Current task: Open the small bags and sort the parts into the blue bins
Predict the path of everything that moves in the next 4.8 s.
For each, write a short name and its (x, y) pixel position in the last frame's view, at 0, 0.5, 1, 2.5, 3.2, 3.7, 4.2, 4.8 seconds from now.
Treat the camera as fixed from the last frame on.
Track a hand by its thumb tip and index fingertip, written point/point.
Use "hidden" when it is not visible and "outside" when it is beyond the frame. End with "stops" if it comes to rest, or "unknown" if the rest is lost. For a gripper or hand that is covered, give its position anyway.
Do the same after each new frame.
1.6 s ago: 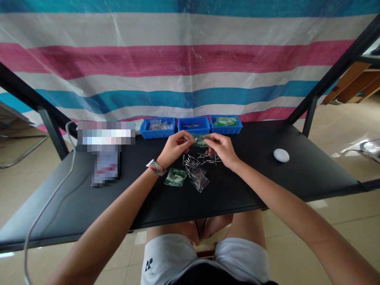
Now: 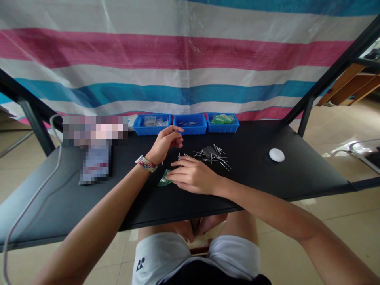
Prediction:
small green bag: (166, 178) (197, 141) (211, 122) (222, 119) stops
small clear bag of parts: (208, 150) (208, 150) (208, 150) (206, 139) (196, 139) (183, 128) (153, 123) (153, 123)
small clear bag of parts: (193, 181) (193, 181) (193, 181) (193, 181) (193, 181) (193, 181) (193, 181) (197, 142)
left hand: (182, 135)/(182, 132) (196, 143)/(191, 142) (190, 136)/(189, 134) (194, 141)/(192, 140) (193, 142)/(194, 141) (182, 129)/(180, 130) unknown
right hand: (174, 181)/(165, 182) (201, 134)/(199, 136) (216, 123)/(213, 122) (208, 136)/(210, 136) (198, 141)/(196, 141) (201, 141)/(196, 136) (195, 186)/(191, 180) (200, 141)/(206, 142)

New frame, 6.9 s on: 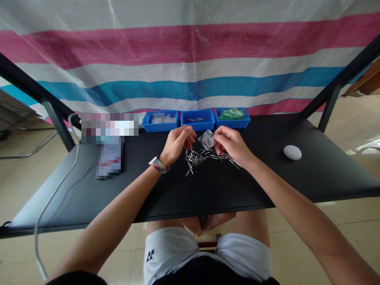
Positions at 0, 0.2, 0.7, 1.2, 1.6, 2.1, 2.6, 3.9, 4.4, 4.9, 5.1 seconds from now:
small clear bag of parts: (207, 139) (206, 136) (205, 136) (203, 138) (172, 119) (160, 118) stops
left hand: (194, 126)/(194, 137) (203, 134)/(200, 138) (203, 136)/(199, 136) (202, 132)/(199, 142) (175, 118)/(170, 120) (161, 118)/(155, 114) (197, 132)/(195, 136) (200, 135)/(200, 137) (203, 138)/(199, 145) (203, 138)/(199, 138) (202, 138)/(198, 136)
right hand: (212, 136)/(216, 140) (213, 131)/(216, 136) (208, 135)/(211, 136) (209, 137)/(204, 136) (210, 142)/(203, 137) (211, 147)/(207, 150) (208, 140)/(207, 135) (207, 144)/(207, 145) (208, 136)/(212, 137) (207, 138)/(211, 136) (209, 135)/(212, 135)

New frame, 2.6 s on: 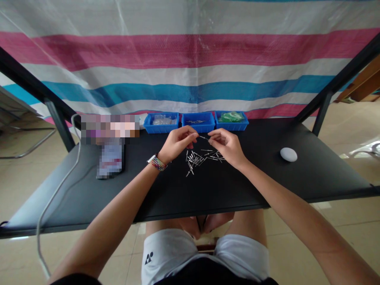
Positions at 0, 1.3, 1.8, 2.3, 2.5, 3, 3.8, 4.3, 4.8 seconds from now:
thin metal pin: (203, 138) (203, 142) (207, 140) (206, 138) (206, 137) (207, 124) hidden hidden hidden
thin metal pin: hidden hidden hidden hidden hidden hidden (204, 138) (201, 138) (209, 121)
left hand: (199, 133)/(196, 137) (201, 137)/(200, 139) (204, 139)/(200, 146) (204, 139)/(200, 140) (203, 139)/(199, 137) (197, 136)/(196, 136) (201, 138)/(199, 139) (200, 137)/(196, 137) (197, 137)/(197, 133)
right hand: (208, 141)/(208, 136) (208, 146)/(208, 146) (209, 138)/(212, 139) (208, 139)/(212, 138) (209, 136)/(213, 137) (213, 127)/(210, 126) (206, 139)/(210, 136) (201, 138)/(205, 139) (211, 121)/(211, 118)

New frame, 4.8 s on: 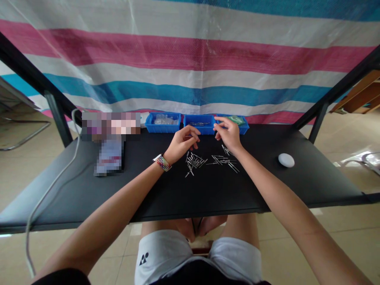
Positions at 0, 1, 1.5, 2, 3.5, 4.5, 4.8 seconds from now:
thin metal pin: hidden (214, 138) (207, 136) (205, 136) hidden hidden hidden
thin metal pin: hidden hidden hidden hidden (216, 138) (204, 137) (203, 138)
left hand: (199, 139)/(200, 135) (203, 141)/(203, 140) (206, 137)/(203, 142) (204, 139)/(199, 137) (208, 147)/(205, 144) (201, 139)/(198, 140) (202, 140)/(199, 138)
right hand: (213, 124)/(213, 121) (216, 136)/(216, 134) (212, 134)/(214, 133) (209, 136)/(212, 136) (220, 144)/(220, 140) (207, 137)/(210, 138) (205, 141)/(208, 140)

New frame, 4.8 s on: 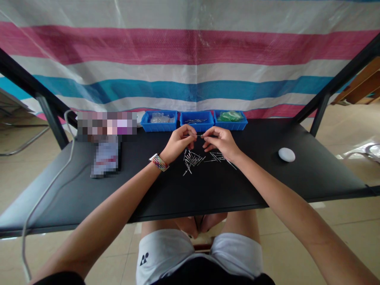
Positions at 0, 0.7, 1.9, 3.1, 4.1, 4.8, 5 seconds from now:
thin metal pin: hidden hidden hidden (201, 137) (209, 122) hidden hidden
thin metal pin: hidden hidden hidden hidden hidden (214, 140) (202, 141)
right hand: (201, 138)/(205, 137) (202, 137)/(207, 137) (212, 146)/(210, 144) (204, 140)/(207, 137) (213, 124)/(210, 120) (220, 142)/(219, 142) (207, 143)/(209, 142)

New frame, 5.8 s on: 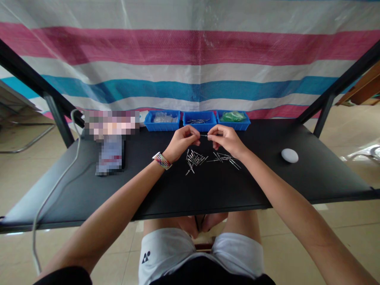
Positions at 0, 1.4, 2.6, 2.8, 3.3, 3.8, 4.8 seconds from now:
thin metal pin: hidden hidden hidden hidden hidden (230, 147) (207, 139)
left hand: (202, 137)/(198, 137) (198, 135)/(196, 134) (206, 140)/(202, 145) (206, 138)/(201, 142) (204, 137)/(200, 134) (201, 137)/(199, 133) (206, 138)/(201, 145)
right hand: (205, 138)/(209, 136) (217, 150)/(216, 148) (206, 143)/(207, 143) (206, 140)/(207, 138) (208, 133)/(212, 132) (219, 126)/(219, 126) (210, 142)/(213, 142)

